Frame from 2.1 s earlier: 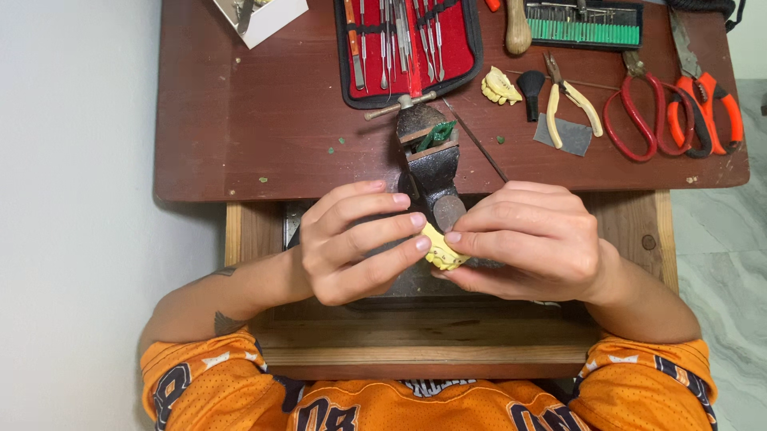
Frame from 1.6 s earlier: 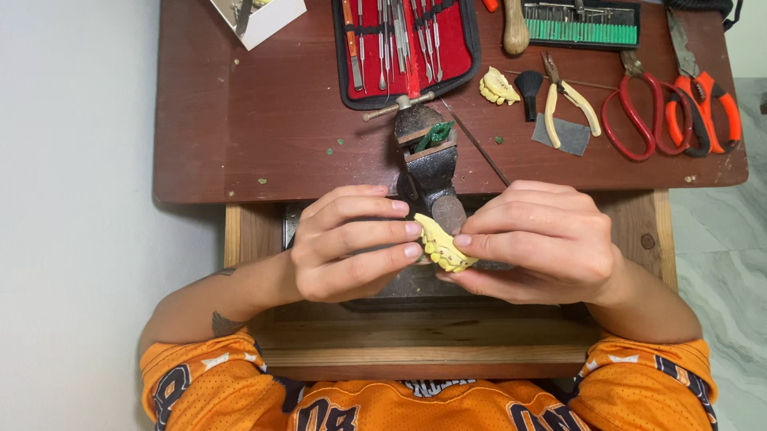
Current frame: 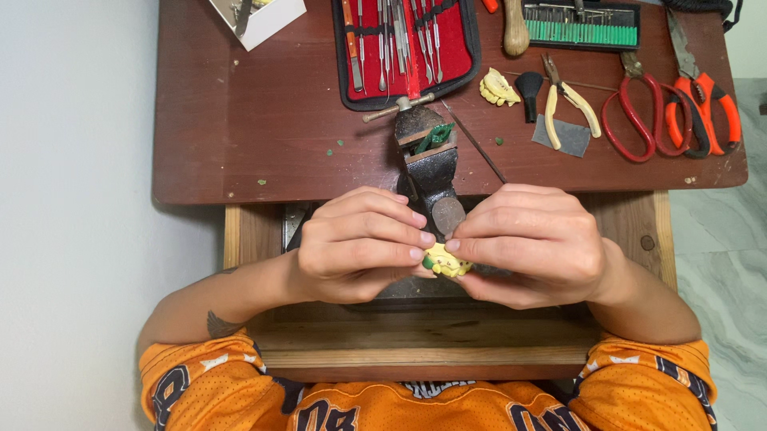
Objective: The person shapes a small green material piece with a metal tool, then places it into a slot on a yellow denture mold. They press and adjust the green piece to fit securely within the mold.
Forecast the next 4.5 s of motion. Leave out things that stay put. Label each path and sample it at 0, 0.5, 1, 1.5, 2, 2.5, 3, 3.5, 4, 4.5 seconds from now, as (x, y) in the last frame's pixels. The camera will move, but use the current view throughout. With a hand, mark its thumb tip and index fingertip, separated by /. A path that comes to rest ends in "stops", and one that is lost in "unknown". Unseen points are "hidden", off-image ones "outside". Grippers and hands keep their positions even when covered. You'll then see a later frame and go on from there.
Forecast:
yellow denture mold: (446, 260) (435, 241) (441, 237) (443, 237) (445, 248) (431, 245) (429, 245) (422, 246) stops
small green wax piece: (428, 262) (425, 254) (437, 254) (446, 250) (454, 257) (442, 249) (440, 242) (484, 252) (536, 264) (555, 305)
left hand: (430, 270)/(419, 256) (424, 265)/(414, 248) (421, 265)/(414, 262) (412, 289)/(418, 299) (422, 303)/(424, 242) (431, 298)/(416, 225) (433, 292)/(423, 227) (430, 288)/(419, 223) (415, 276)/(415, 217) (415, 279)/(418, 218)
right hand: (449, 277)/(452, 250) (445, 257)/(455, 240) (456, 255)/(469, 238) (464, 238)/(469, 219) (462, 239)/(463, 221) (455, 249)/(462, 237) (472, 262)/(450, 241) (449, 250)/(445, 232) (541, 277)/(536, 252) (557, 319)/(544, 294)

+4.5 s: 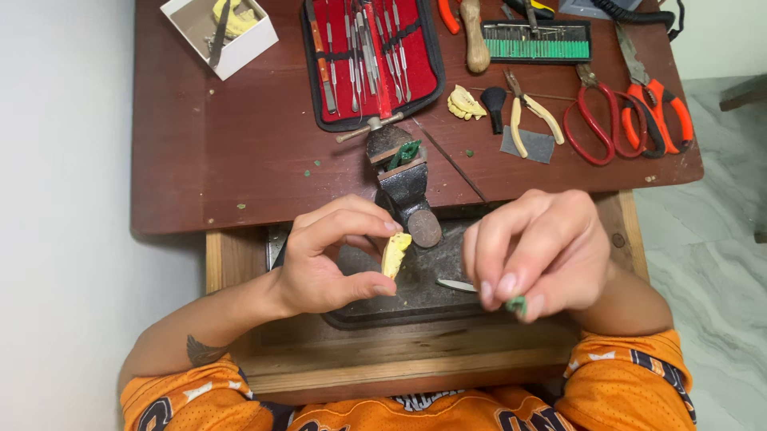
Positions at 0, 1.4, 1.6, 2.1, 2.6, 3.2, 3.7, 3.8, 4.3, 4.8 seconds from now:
right hand: (519, 319)/(505, 296) outside outside/(657, 428) outside outside unknown

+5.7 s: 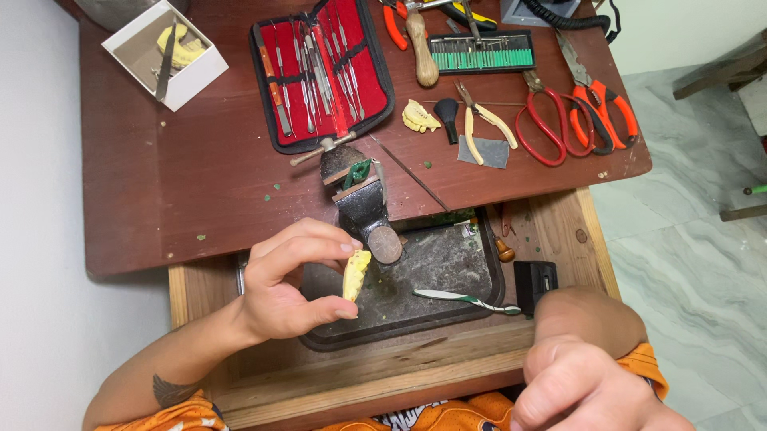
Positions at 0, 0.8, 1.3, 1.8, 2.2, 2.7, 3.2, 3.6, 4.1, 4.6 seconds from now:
left hand: (356, 313)/(350, 251) (370, 319)/(351, 258) (372, 317)/(351, 259) (372, 314)/(350, 257) (372, 314)/(350, 260) (372, 314)/(353, 265) (372, 307)/(344, 271) (362, 284)/(353, 283) (365, 285)/(353, 285) (366, 290)/(354, 287)
right hand: outside (389, 289)/(382, 274) (394, 292)/(380, 274) (400, 292)/(380, 274) (398, 289)/(378, 271) (400, 284)/(377, 273) (379, 289)/(385, 268) (379, 281)/(395, 260) (381, 282)/(408, 255) (384, 285)/(414, 255)

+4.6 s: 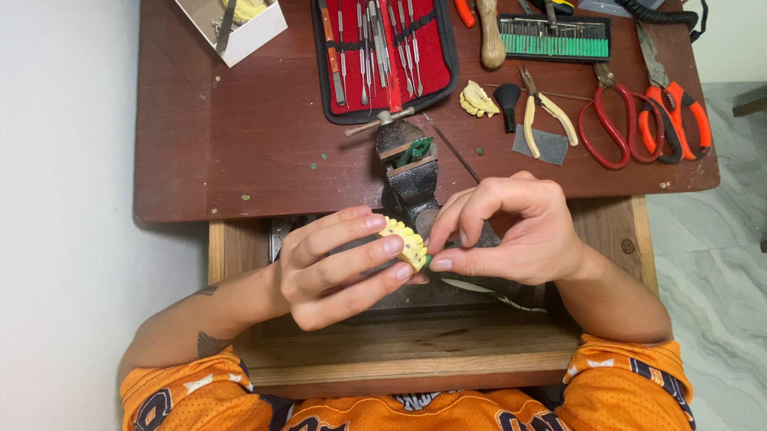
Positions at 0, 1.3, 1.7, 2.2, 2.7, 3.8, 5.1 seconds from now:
yellow denture mold: (406, 243) (393, 241) (409, 247) (416, 254) (413, 260) (404, 252) (412, 233)
small green wax piece: (428, 260) (425, 255) (424, 252) (425, 239) (404, 232) (396, 225) (397, 230)
left hand: (412, 272)/(405, 268) (404, 271)/(408, 274) (418, 290)/(397, 252) (404, 271)/(400, 238) (399, 261)/(389, 230) (396, 260)/(392, 217) (393, 271)/(384, 223)
right hand: (436, 269)/(472, 243) (434, 260)/(469, 249) (429, 258)/(445, 242) (425, 243)/(433, 226) (432, 257)/(431, 237) (425, 261)/(425, 246) (427, 258)/(438, 229)

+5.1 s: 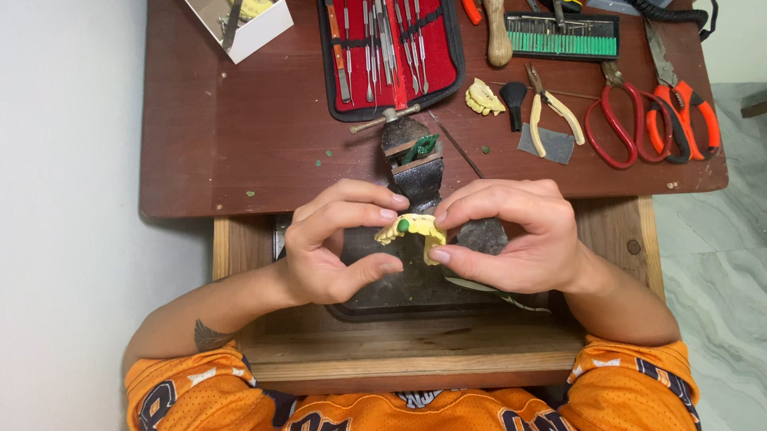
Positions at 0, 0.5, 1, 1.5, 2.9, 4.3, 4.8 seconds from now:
yellow denture mold: (417, 227) (420, 233) (419, 234) (432, 224) (428, 228) (423, 237) (422, 242)
small green wax piece: (403, 225) (399, 229) (395, 232) (391, 236) (395, 250) (401, 251) (403, 247)
left hand: (398, 265)/(389, 217) (401, 245)/(397, 241) (404, 241)/(397, 237) (392, 245)/(374, 228) (389, 259)/(369, 228) (408, 258)/(387, 259) (405, 255)/(393, 254)
right hand: (432, 253)/(444, 224) (427, 251)/(435, 235) (428, 253)/(433, 242) (440, 238)/(451, 232) (440, 248)/(450, 240) (437, 255)/(442, 243) (439, 260)/(439, 248)

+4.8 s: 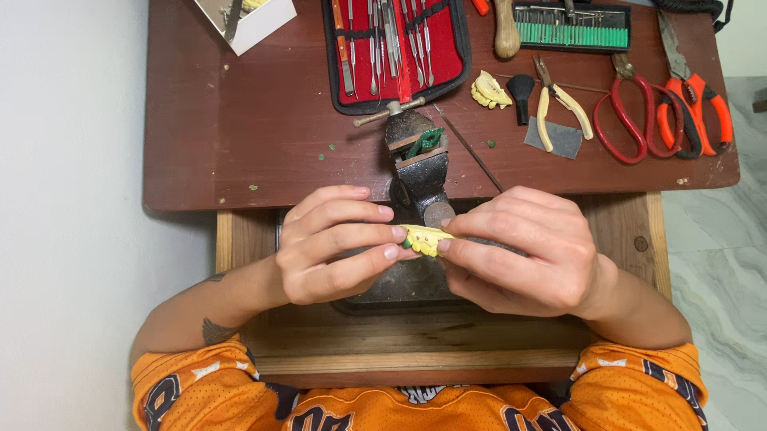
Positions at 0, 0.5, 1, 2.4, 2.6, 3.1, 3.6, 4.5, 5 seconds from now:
yellow denture mold: (425, 239) (428, 243) (429, 247) (421, 248) (418, 251) (420, 251) (424, 235) (437, 190) (440, 201)
small green wax piece: (406, 244) (411, 250) (411, 253) (415, 265) (412, 266) (416, 266) (418, 241) (420, 194) (428, 208)
left hand: (408, 252)/(395, 251) (417, 257)/(405, 250) (418, 257)/(405, 239) (422, 270)/(401, 265) (416, 271)/(400, 269) (421, 272)/(401, 270) (404, 260)/(401, 237) (340, 192)/(416, 165) (393, 240)/(409, 179)
right hand: (442, 257)/(443, 245) (447, 259)/(447, 247) (448, 263)/(448, 250) (431, 248)/(420, 233) (424, 251)/(419, 234) (429, 249)/(417, 234) (446, 241)/(441, 225) (445, 210)/(453, 201) (450, 225)/(465, 206)

